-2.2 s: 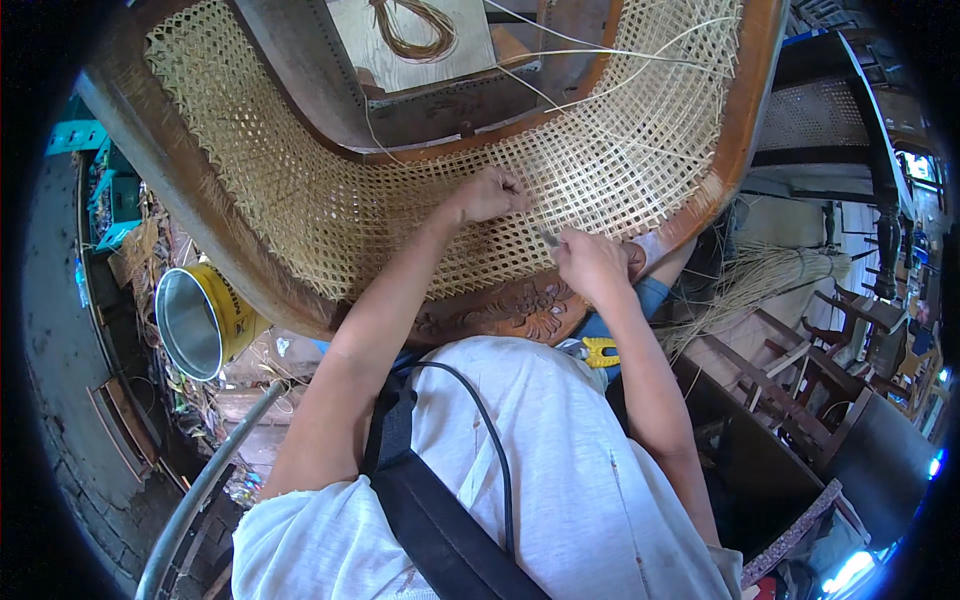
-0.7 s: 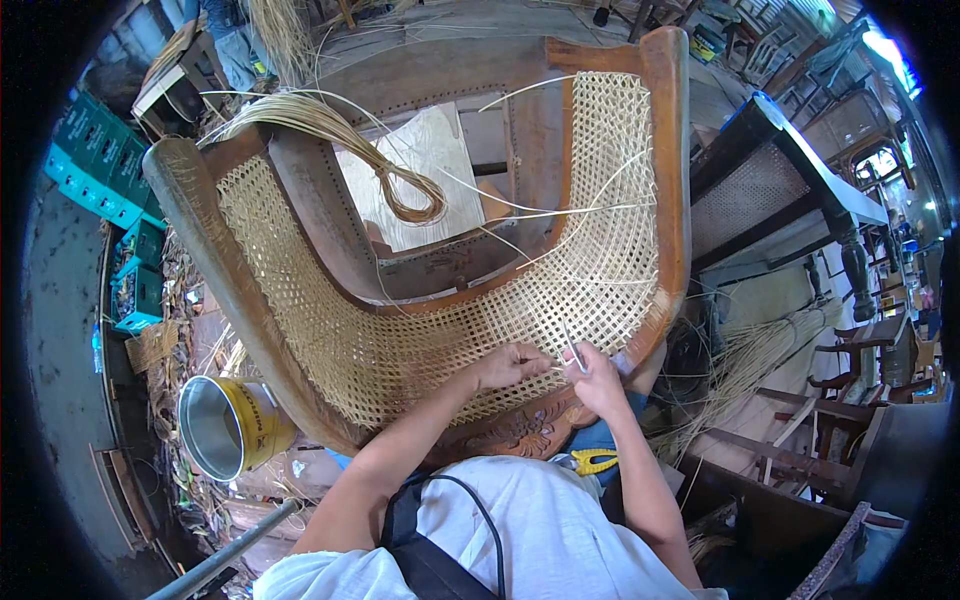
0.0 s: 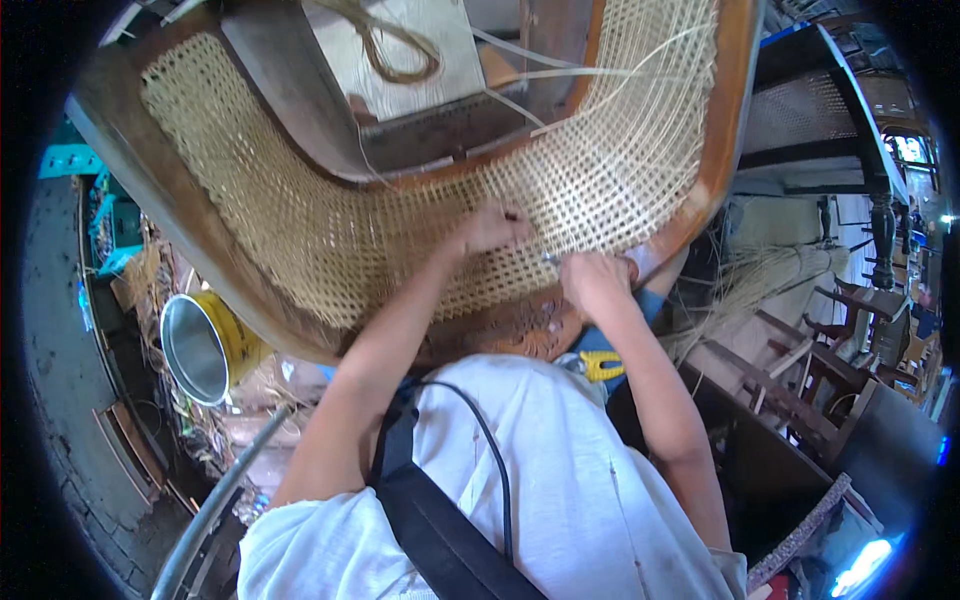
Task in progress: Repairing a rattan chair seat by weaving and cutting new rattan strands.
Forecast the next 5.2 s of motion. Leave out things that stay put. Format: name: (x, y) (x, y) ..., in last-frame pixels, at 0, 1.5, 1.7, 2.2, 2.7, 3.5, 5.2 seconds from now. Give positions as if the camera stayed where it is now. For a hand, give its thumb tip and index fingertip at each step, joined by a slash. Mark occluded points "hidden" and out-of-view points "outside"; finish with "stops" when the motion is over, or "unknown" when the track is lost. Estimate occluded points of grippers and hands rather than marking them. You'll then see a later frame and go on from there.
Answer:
small metal blade tool: (555, 259) (608, 261) (607, 269) (600, 275) (616, 255) (583, 274) (567, 268)
left hand: (533, 230)/(528, 235) (539, 227)/(543, 218) (521, 49)/(513, 56) (525, 32)/(513, 37) (542, 170)/(540, 157) (572, 248)/(565, 248) (552, 251)/(553, 247)
right hand: (569, 269)/(576, 276) (607, 297)/(617, 277) (611, 285)/(617, 276) (608, 293)/(612, 279) (617, 271)/(619, 264) (591, 280)/(599, 280) (573, 276)/(580, 278)

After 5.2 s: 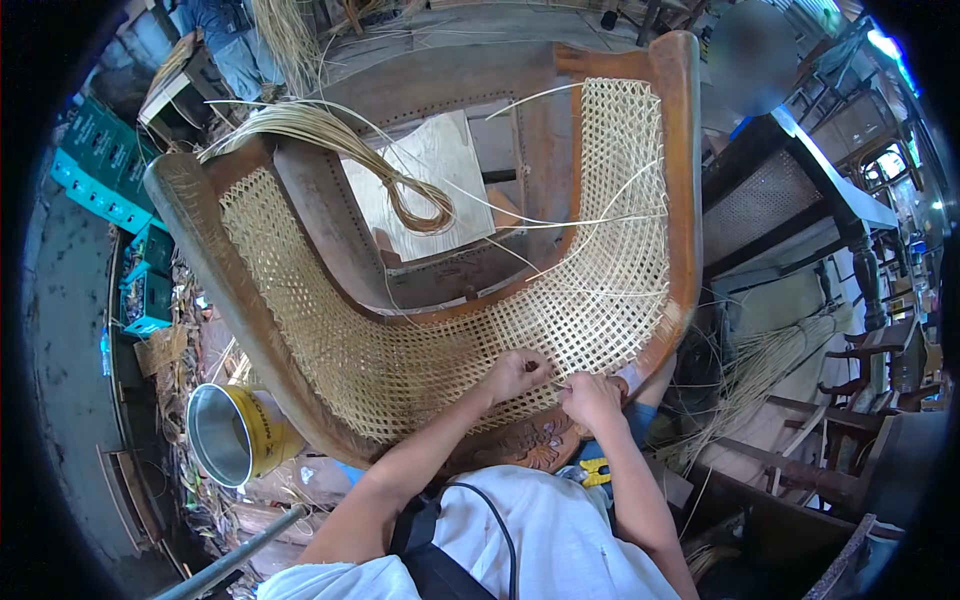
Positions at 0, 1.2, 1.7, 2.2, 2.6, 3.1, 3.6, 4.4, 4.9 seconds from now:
small metal blade tool: (561, 385) (585, 383) (568, 386) (569, 391) (571, 394) (568, 389) (566, 384) (566, 370) (567, 367)
right hand: (566, 392)/(574, 394) (589, 389)/(597, 384) (574, 397)/(580, 396) (574, 396)/(580, 397) (574, 401)/(581, 402) (577, 399)/(580, 398) (575, 389)/(579, 389) (575, 390)/(578, 379) (580, 400)/(582, 379)

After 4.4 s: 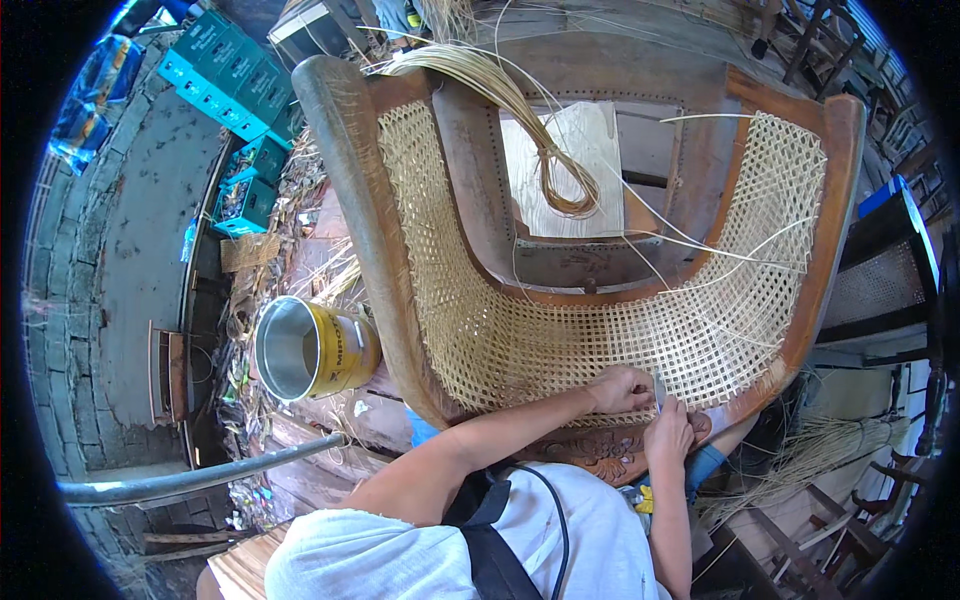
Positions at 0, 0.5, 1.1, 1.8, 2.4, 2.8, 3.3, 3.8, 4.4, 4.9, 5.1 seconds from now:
small metal blade tool: (658, 393) (660, 390) (688, 395) (668, 419) (667, 416) (689, 423) (677, 398) (696, 396) (669, 383) (674, 401) (673, 403)
yellow-handled pliers: (643, 499) (643, 499) (643, 499) (643, 499) (643, 499) (643, 499) (643, 499) (643, 499) (618, 492) (670, 469) (672, 462)
left hand: (646, 399)/(649, 395) (645, 402)/(652, 396) (676, 407)/(666, 418) (662, 394)/(656, 404) (660, 405)/(659, 404) (659, 407)/(660, 405) (656, 412)/(663, 406) (651, 383)/(653, 378) (672, 401)/(674, 396) (671, 414)/(669, 409) (671, 415)/(670, 408)
right hand: (660, 415)/(667, 406) (660, 426)/(670, 407) (685, 413)/(687, 402) (677, 429)/(682, 436) (672, 421)/(674, 424) (680, 436)/(693, 430) (676, 417)/(680, 412) (691, 414)/(698, 407) (631, 509)/(628, 488) (667, 456)/(661, 452) (668, 447)/(661, 443)

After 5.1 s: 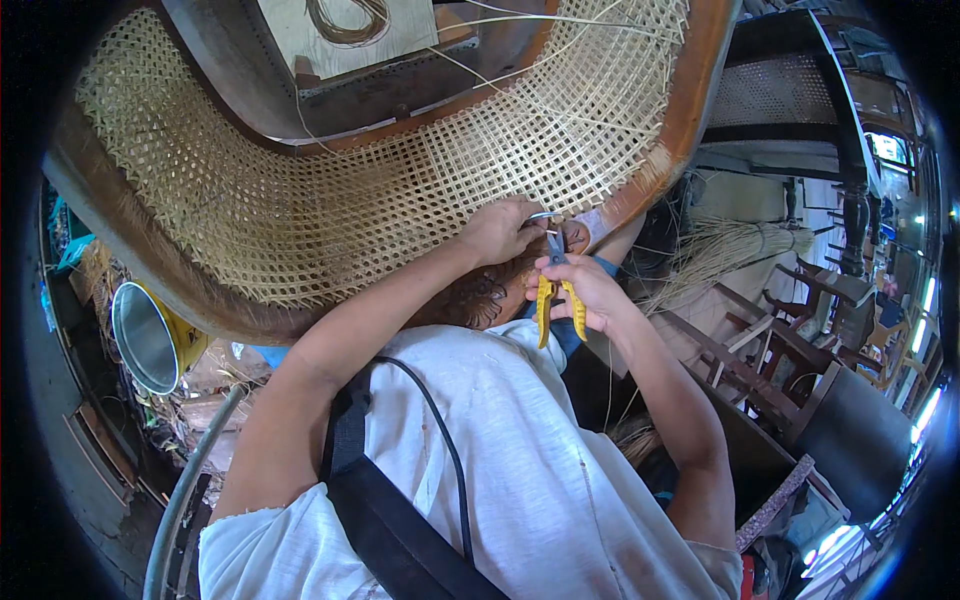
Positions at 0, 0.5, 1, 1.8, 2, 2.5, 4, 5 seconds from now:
small metal blade tool: (537, 216) (538, 215) (535, 212) (524, 200) (519, 201) (520, 185) (313, 126) (386, 113)
yellow-handled pliers: (558, 285) (564, 296) (552, 284) (525, 332) (526, 329) (529, 328) (404, 135) (478, 252)
left hand: (538, 231)/(536, 223) (537, 230)/(531, 228) (544, 229)/(539, 232) (532, 227)/(527, 228) (530, 227)/(533, 227) (534, 225)/(534, 209) (329, 133)/(312, 140) (387, 123)/(387, 127)
right hand: (546, 269)/(537, 266) (549, 279)/(543, 271) (538, 263)/(534, 262) (519, 345)/(516, 335) (520, 341)/(515, 333) (521, 339)/(514, 330) (379, 145)/(371, 141) (476, 266)/(491, 261)

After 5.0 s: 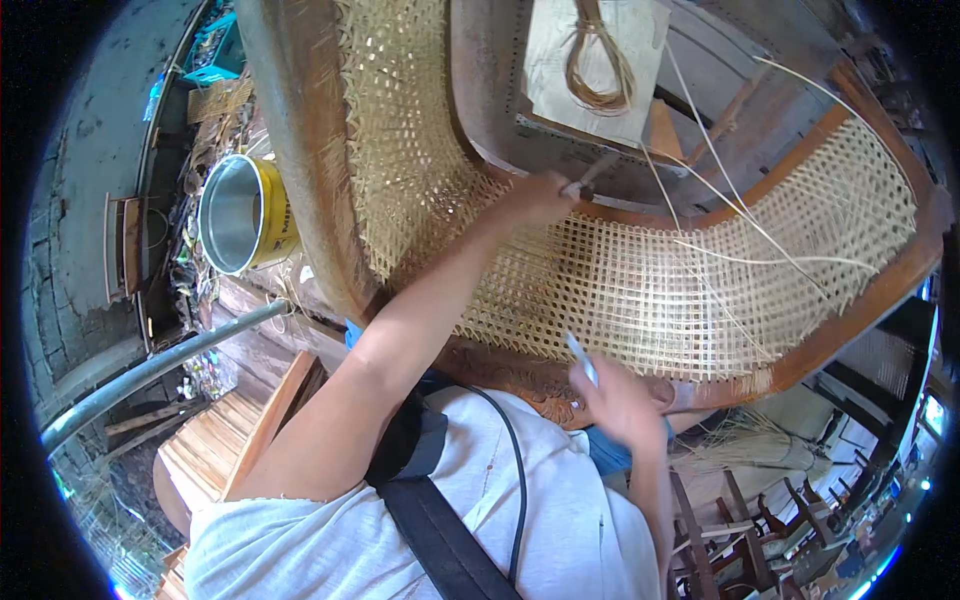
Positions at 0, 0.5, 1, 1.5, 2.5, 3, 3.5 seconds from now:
small metal blade tool: (574, 187) (376, 360) (341, 257) (328, 206) (308, 198) (298, 195) (430, 151)
yellow-handled pliers: (583, 361) (574, 460) (587, 466) stops
looped bundle of rattan strands: (590, 22) (590, 22) (590, 22) (590, 22) (590, 22) (590, 22) (602, 50)
single long rattan strand: hidden hidden hidden hidden hidden (573, 131) (613, 121)
left hand: (572, 199)/(567, 199) (413, 411)/(430, 408) (345, 216)/(328, 198) (354, 210)/(332, 193) (346, 226)/(334, 204) (338, 221)/(324, 199) (499, 161)/(479, 136)
right hand: (577, 374)/(588, 373) (577, 456)/(576, 438) (513, 181)/(513, 178) (522, 186)/(524, 186) (544, 174)/(542, 166) (610, 153)/(605, 152) (613, 233)/(615, 221)

